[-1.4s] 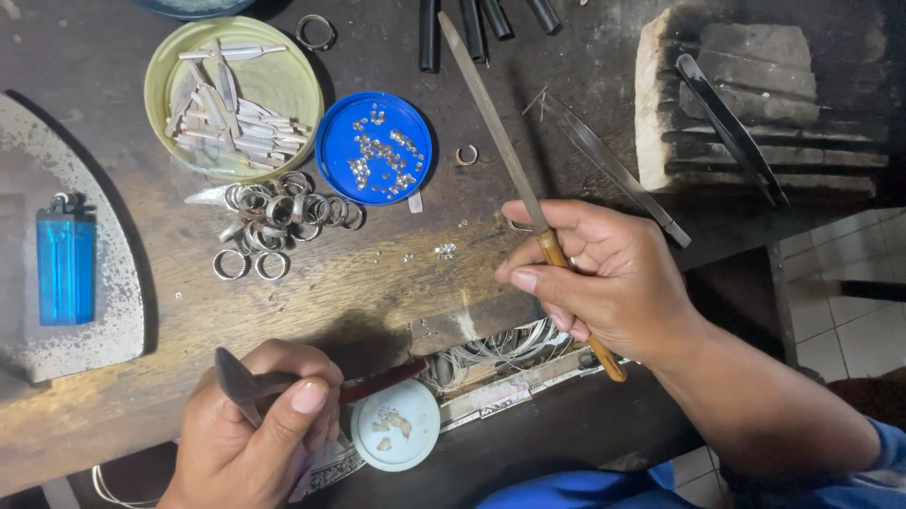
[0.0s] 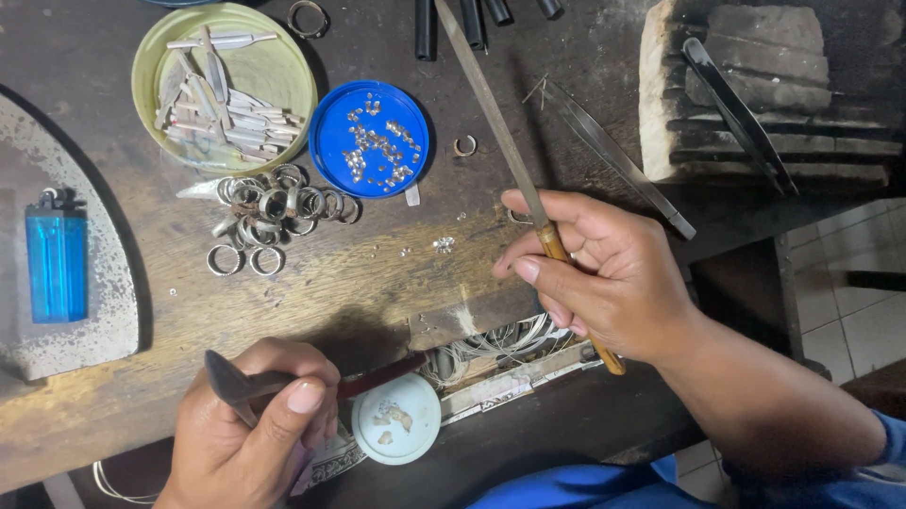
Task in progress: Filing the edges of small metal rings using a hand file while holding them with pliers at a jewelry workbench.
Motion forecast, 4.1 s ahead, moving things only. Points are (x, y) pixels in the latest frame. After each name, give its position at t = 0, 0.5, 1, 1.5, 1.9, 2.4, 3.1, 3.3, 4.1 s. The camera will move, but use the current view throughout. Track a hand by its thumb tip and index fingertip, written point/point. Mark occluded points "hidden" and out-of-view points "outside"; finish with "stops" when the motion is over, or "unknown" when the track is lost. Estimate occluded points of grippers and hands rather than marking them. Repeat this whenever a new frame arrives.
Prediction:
hand file with wooden handle: (525, 188) (521, 186) (519, 188) (518, 189) (522, 190) (518, 197) (514, 197) (503, 197) (422, 194)
right hand: (522, 265)/(507, 199) (522, 268)/(508, 198) (525, 268)/(505, 202) (523, 270)/(507, 203) (521, 271)/(508, 202) (518, 277)/(508, 208) (514, 277)/(506, 216) (504, 269)/(498, 209) (449, 238)/(433, 200)

